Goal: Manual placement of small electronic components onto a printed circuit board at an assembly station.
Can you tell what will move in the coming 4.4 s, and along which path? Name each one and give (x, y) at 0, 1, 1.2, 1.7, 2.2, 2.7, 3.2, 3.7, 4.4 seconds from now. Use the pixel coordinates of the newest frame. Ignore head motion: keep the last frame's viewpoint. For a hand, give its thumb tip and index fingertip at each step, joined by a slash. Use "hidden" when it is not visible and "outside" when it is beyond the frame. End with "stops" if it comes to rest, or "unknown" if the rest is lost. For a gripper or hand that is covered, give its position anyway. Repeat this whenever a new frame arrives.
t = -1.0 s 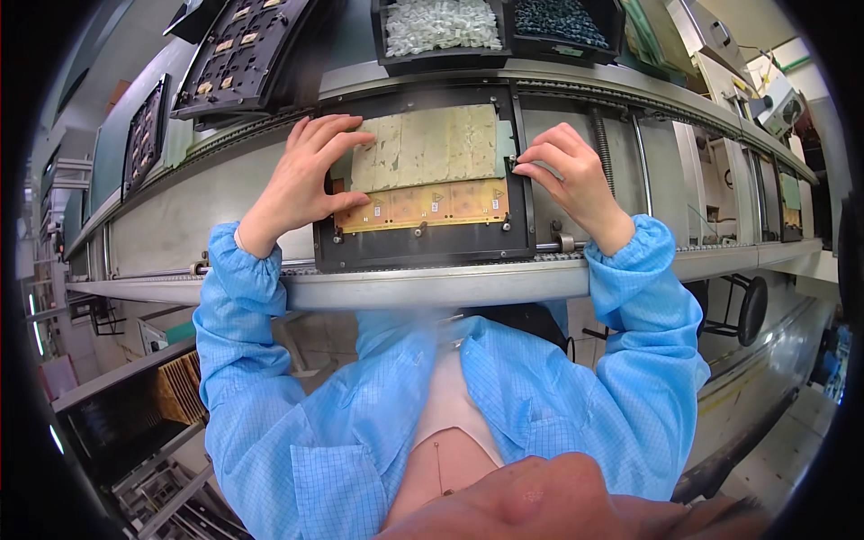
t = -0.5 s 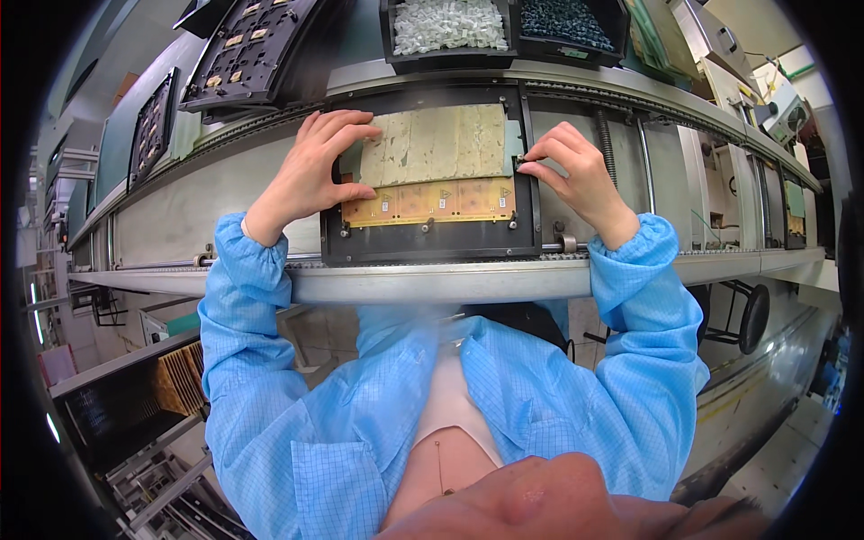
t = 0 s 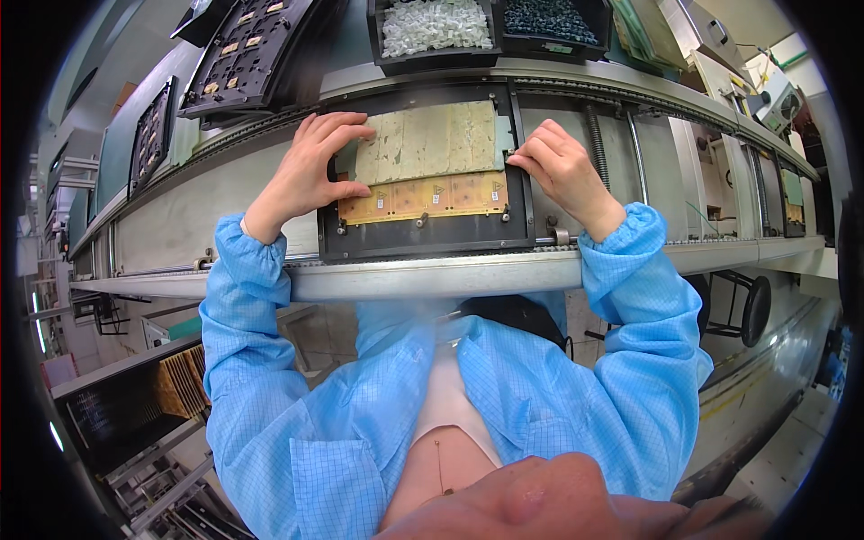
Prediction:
stack of black fixture trays: hidden hidden hidden outside outside outside (392, 535) (391, 533) (397, 510)
left hand: (362, 191)/(369, 132) (457, 154)/(452, 142) (572, 144)/(561, 129) (473, 146)/(469, 122) (403, 490)/(382, 514) (405, 506)/(378, 510) outside (440, 539)/(445, 523) (464, 536)/(455, 516)
right hand: (514, 159)/(528, 155) (546, 169)/(559, 165) (567, 139)/(578, 136) (370, 110)/(388, 98) (299, 340)/(297, 325) (352, 430)/(352, 418) (358, 503)/(366, 483) (359, 501)/(370, 471) (373, 496)/(377, 459)

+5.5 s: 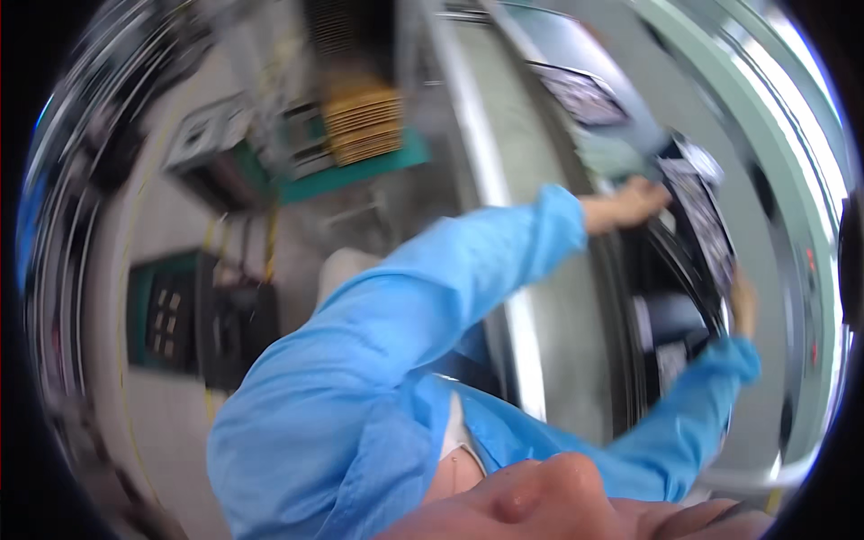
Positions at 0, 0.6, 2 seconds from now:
stack of black fixture trays: (173, 321) (208, 302) (268, 251)
left hand: (663, 212)/(658, 210) (221, 314)/(197, 290) (274, 345)/(260, 347)
right hand: (735, 281)/(732, 277) (326, 214)/(321, 203) (256, 222)/(268, 226)

